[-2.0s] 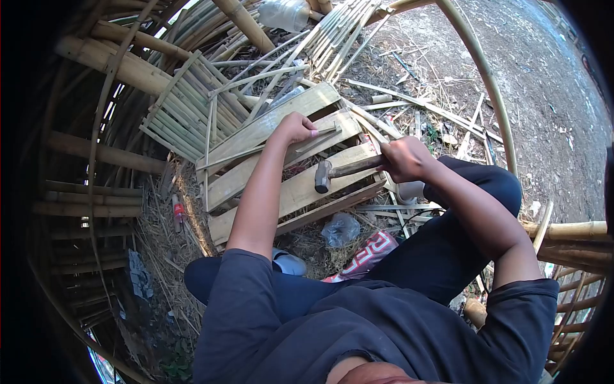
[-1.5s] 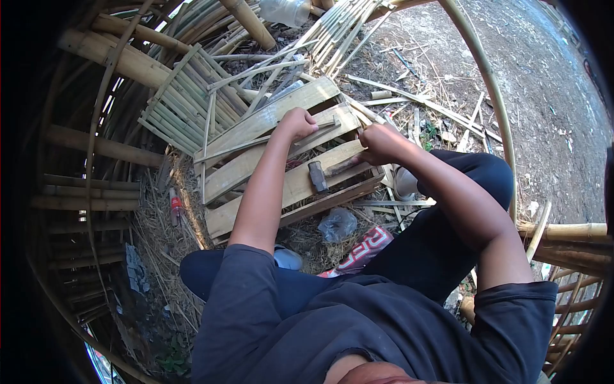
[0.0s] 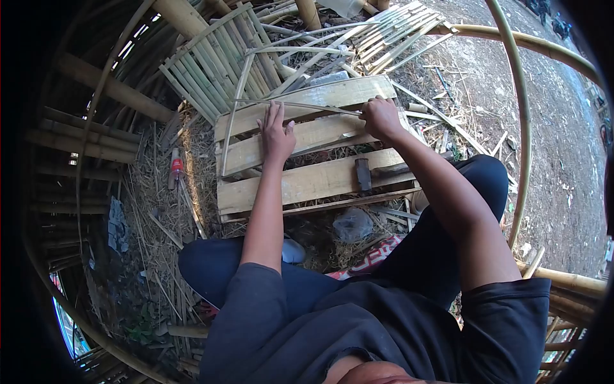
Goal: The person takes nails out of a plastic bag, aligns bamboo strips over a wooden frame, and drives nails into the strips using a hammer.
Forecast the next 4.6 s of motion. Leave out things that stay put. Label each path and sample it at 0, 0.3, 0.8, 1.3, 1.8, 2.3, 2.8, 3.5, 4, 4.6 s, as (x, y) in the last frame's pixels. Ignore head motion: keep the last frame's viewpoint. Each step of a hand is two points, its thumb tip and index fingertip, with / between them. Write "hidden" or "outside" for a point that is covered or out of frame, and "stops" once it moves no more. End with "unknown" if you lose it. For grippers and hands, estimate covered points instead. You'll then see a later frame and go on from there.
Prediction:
single bamboo strip with a node: (305, 106) (302, 103) (302, 110) (300, 125) (302, 126) (302, 130) (308, 119) (332, 101) (333, 103) (348, 106)
L-shaped frame of joined bamboo strips: (242, 171) (242, 171) (242, 171) (242, 171) (242, 171) (242, 171) (242, 171) (242, 171) (270, 179) (275, 172)
left hand: (291, 123)/(282, 103) (291, 121)/(280, 103) (297, 120)/(295, 101) (300, 121)/(301, 115) (299, 128)/(300, 124) (302, 130)/(299, 129) (321, 125)/(303, 101) (338, 158)/(325, 129) (331, 156)/(332, 149) (336, 149)/(331, 142)
right hand: (362, 118)/(366, 117) (363, 117)/(368, 114) (369, 121)/(370, 117) (369, 128)/(366, 121) (369, 131)/(367, 124) (367, 131)/(367, 123) (370, 125)/(371, 124) (384, 105)/(391, 102) (388, 140)/(397, 138) (388, 126)/(396, 134)

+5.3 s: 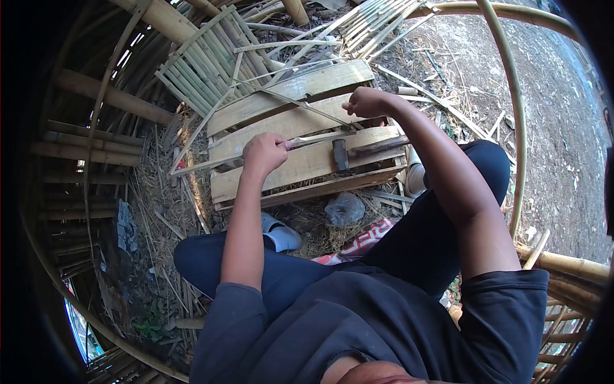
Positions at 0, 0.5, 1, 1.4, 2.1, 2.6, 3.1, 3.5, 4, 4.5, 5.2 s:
hammer with wooden handle: (362, 151) (362, 151) (362, 151) (362, 151) (362, 151) (362, 151) (362, 151) (362, 151) (360, 151) (377, 109) (386, 107)
single bamboo strip with a node: (307, 107) (286, 103) (278, 77) (324, 53) (342, 60) (344, 72) stops
L-shaped frame of joined bamboo strips: (216, 162) (235, 177) (239, 181) (238, 182) (240, 183) (237, 183) (240, 177) (248, 170) stops
left hand: (290, 143)/(285, 147) (304, 150)/(299, 150) (301, 151)/(298, 150) (300, 152)/(298, 152) (302, 153)/(298, 154) (304, 152)/(298, 155) (308, 141)/(302, 126) (339, 114)/(347, 96) (336, 117)/(351, 96) (336, 116)/(347, 99) (321, 117)/(330, 103)
right hand: (341, 108)/(357, 116) (330, 123)/(339, 116) (321, 100)/(330, 110) (334, 93)/(347, 102) (341, 99)/(355, 105) (342, 106)/(357, 99) (343, 107)/(356, 101) (373, 150)/(387, 131) (383, 160)/(378, 140) (393, 115)/(399, 134) (394, 113)/(404, 135)

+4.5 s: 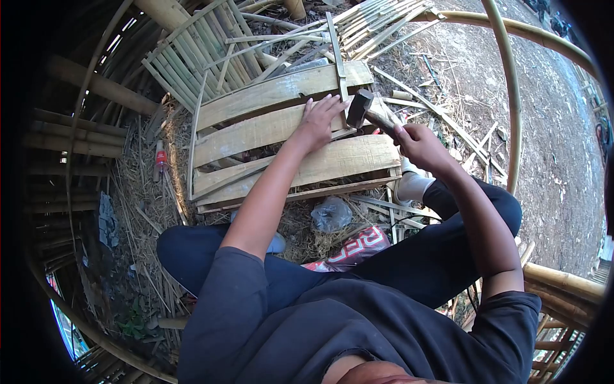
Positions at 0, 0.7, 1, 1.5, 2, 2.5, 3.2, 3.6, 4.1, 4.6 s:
hammer with wooden handle: (378, 118) (388, 116) (385, 114) (373, 105) (378, 85) (378, 86) (373, 81) (368, 84) (375, 66) (387, 45)
left hand: (331, 120)/(344, 102) (316, 121)/(326, 106) (317, 125)/(325, 110) (313, 128)/(317, 110) (309, 123)/(310, 107) (307, 123)/(308, 108) (304, 120)/(303, 104) stops
right hand: (394, 127)/(397, 145) (395, 124)/(403, 148) (393, 125)/(403, 148) (381, 114)/(390, 141) (385, 97)/(402, 122) (379, 104)/(395, 126) (381, 91)/(398, 121) (376, 94)/(393, 124) (384, 80)/(396, 112) (395, 58)/(406, 90)

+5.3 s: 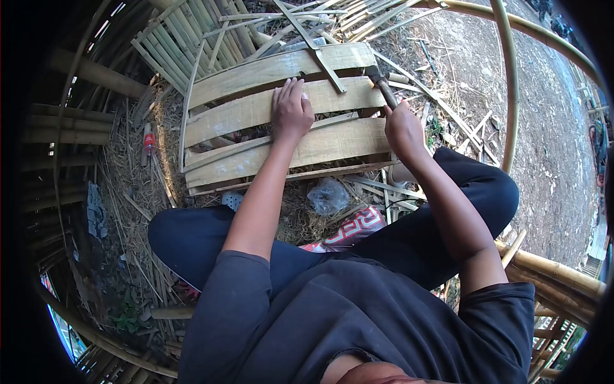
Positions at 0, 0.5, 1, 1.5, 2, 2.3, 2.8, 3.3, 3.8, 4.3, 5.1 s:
hammer with wooden handle: (386, 92) (375, 98) (365, 92) stops
single bamboo strip with a node: (311, 44) (311, 44) (311, 44) (311, 44) (311, 44) (304, 40) (320, 57) (321, 58) (313, 43) stops
left hand: (303, 95)/(301, 80) (303, 94)/(303, 83) (302, 94)/(302, 83) (303, 94)/(302, 83) (301, 93)/(302, 84) (301, 92)/(300, 83) (317, 100)/(318, 77) (326, 111)/(328, 91) (326, 111)/(323, 92) (337, 126)/(336, 97) (338, 127)/(337, 99)
right hand: (386, 108)/(399, 113) (358, 117)/(368, 108) (344, 119)/(355, 115) (345, 119)/(354, 115) (341, 86)/(351, 86) (336, 89)/(346, 84) (362, 112)/(365, 109) (358, 116)/(366, 108) (339, 103)/(349, 94) (352, 114)/(356, 116) (356, 118)/(356, 120)

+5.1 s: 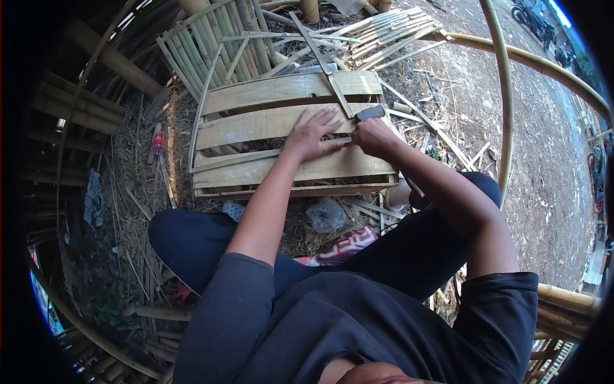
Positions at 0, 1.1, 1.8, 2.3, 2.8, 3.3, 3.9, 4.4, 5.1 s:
left hand: (342, 147)/(343, 121) (343, 145)/(345, 126) (342, 144)/(346, 124) (344, 145)/(346, 124) (342, 146)/(346, 125) (342, 147)/(346, 125) (342, 146)/(347, 126) (342, 146)/(346, 126) (335, 135)/(335, 110)
right hand: (360, 140)/(359, 143) (378, 129)/(378, 130) (355, 150)/(362, 134) (356, 147)/(363, 138) (365, 141)/(366, 141) (365, 147)/(364, 148) (367, 107)/(365, 108) (358, 104)/(359, 110) (347, 111)/(350, 107)

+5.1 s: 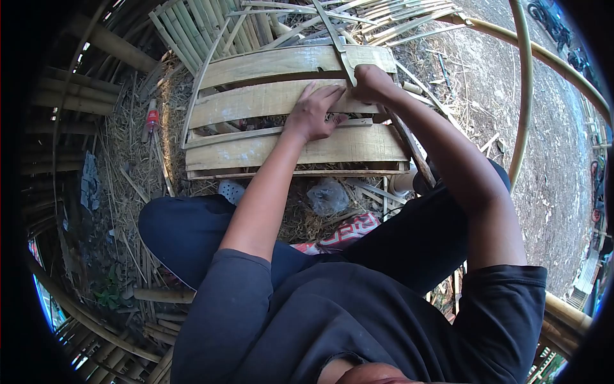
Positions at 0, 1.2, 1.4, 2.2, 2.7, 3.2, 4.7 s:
single bamboo strip with a node: (340, 48) (345, 58) (345, 58) (352, 62) (351, 62) (350, 62) (356, 66)
left hand: (343, 115)/(344, 87) (339, 112)/(356, 95) (349, 108)/(358, 89) (357, 110)/(365, 93) (355, 115)/(364, 107) (362, 114)/(365, 106) (373, 126)/(363, 109)
right hand: (358, 89)/(361, 85) (361, 118)/(369, 107) (359, 118)/(369, 108) (379, 116)/(381, 114) (372, 113)/(373, 114) (373, 104)/(374, 104) (369, 104)/(372, 102)

